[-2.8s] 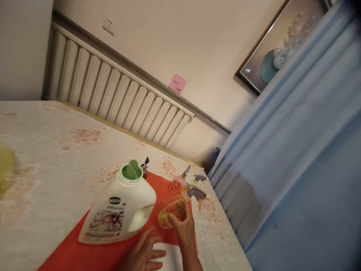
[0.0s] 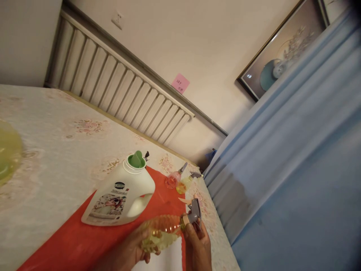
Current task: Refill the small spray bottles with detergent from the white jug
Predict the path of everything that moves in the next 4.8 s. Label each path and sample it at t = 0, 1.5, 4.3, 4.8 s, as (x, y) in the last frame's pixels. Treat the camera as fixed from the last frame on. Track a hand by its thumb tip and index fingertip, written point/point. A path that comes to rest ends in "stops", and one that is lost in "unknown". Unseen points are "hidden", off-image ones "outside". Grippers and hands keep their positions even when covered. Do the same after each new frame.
gray trigger spray head with tube: (194, 211) (198, 217) (169, 214) (167, 218)
right hand: (190, 221)/(190, 206) (192, 226)/(195, 210) (167, 221)/(168, 220) (171, 221)/(172, 223)

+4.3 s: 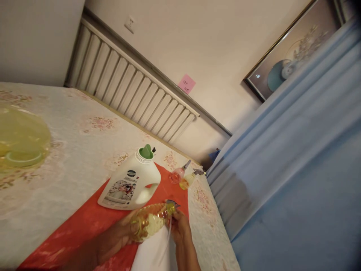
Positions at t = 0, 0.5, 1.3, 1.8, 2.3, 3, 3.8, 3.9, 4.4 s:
clear yellow spray bottle: hidden hidden (150, 229) (142, 229) (141, 229) (142, 230) (143, 231) (142, 231) (144, 224)
gray trigger spray head with tube: (172, 205) (170, 208) (163, 208) stops
white detergent jug with green spout: (133, 181) (133, 181) (133, 181) (133, 181) (133, 181) (131, 183) (145, 163) (156, 166) (192, 221)
right hand: (170, 210)/(171, 209) (174, 210)/(175, 212) (154, 237)/(157, 218) (143, 236)/(149, 215) (137, 243)/(144, 218) (150, 188)/(151, 180) (159, 167)/(163, 166) (170, 169)/(173, 168) (202, 206)/(207, 207)

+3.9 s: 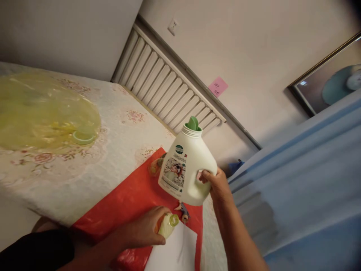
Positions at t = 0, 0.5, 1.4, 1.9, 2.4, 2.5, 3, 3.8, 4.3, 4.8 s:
white detergent jug with green spout: (188, 166) (221, 233) outside outside outside outside outside stops
left hand: (161, 241)/(172, 216) (163, 230)/(172, 207) (170, 222)/(175, 204) (169, 226)/(176, 211) stops
right hand: (201, 172)/(203, 172) (233, 221)/(235, 222) (252, 268)/(232, 241) (248, 270)/(227, 241) (247, 265)/(226, 238) (247, 265)/(227, 238) (247, 261)/(228, 234) stops

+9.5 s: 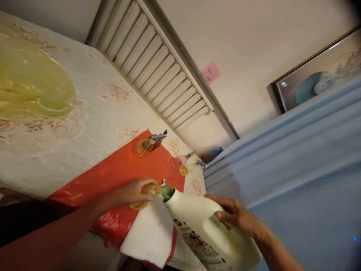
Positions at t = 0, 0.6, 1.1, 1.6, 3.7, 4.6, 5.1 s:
gray trigger spray head with tube: (166, 183) (166, 183) (166, 183) (166, 183) (168, 187) (203, 177) (208, 183)
white detergent jug with green spout: (208, 230) (208, 230) (205, 231) (197, 232) (148, 157) stops
left hand: (151, 198)/(159, 188) (151, 198)/(158, 188) (150, 199)/(158, 188) (152, 198)/(158, 189) (143, 210)/(153, 185) stops
right hand: (215, 214)/(203, 199) (215, 214)/(202, 199) (213, 215)/(201, 201) (209, 223)/(197, 207) (170, 183)/(172, 185) (198, 177)/(201, 177) (198, 179)/(203, 174)

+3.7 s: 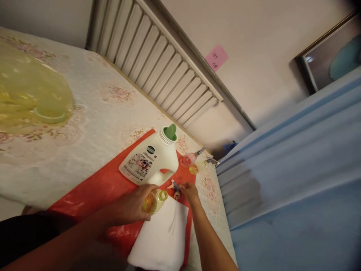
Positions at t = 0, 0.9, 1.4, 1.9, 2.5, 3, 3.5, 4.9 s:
gray trigger spray head with tube: (176, 189) (214, 179) (220, 190) (177, 193) (171, 196) (169, 192) (170, 192) (173, 189)
left hand: (148, 217)/(158, 188) (148, 216)/(159, 189) (149, 216)/(159, 190) (148, 217)/(159, 191) (149, 217)/(160, 193) (149, 217)/(160, 194) (150, 216)/(163, 201) (149, 214)/(160, 191)
right hand: (179, 184)/(181, 186) (208, 179)/(212, 178) (207, 184)/(214, 177) (173, 197)/(173, 186) (167, 200)/(167, 191) (162, 199)/(164, 188) (160, 200)/(164, 190) (160, 196)/(165, 193)

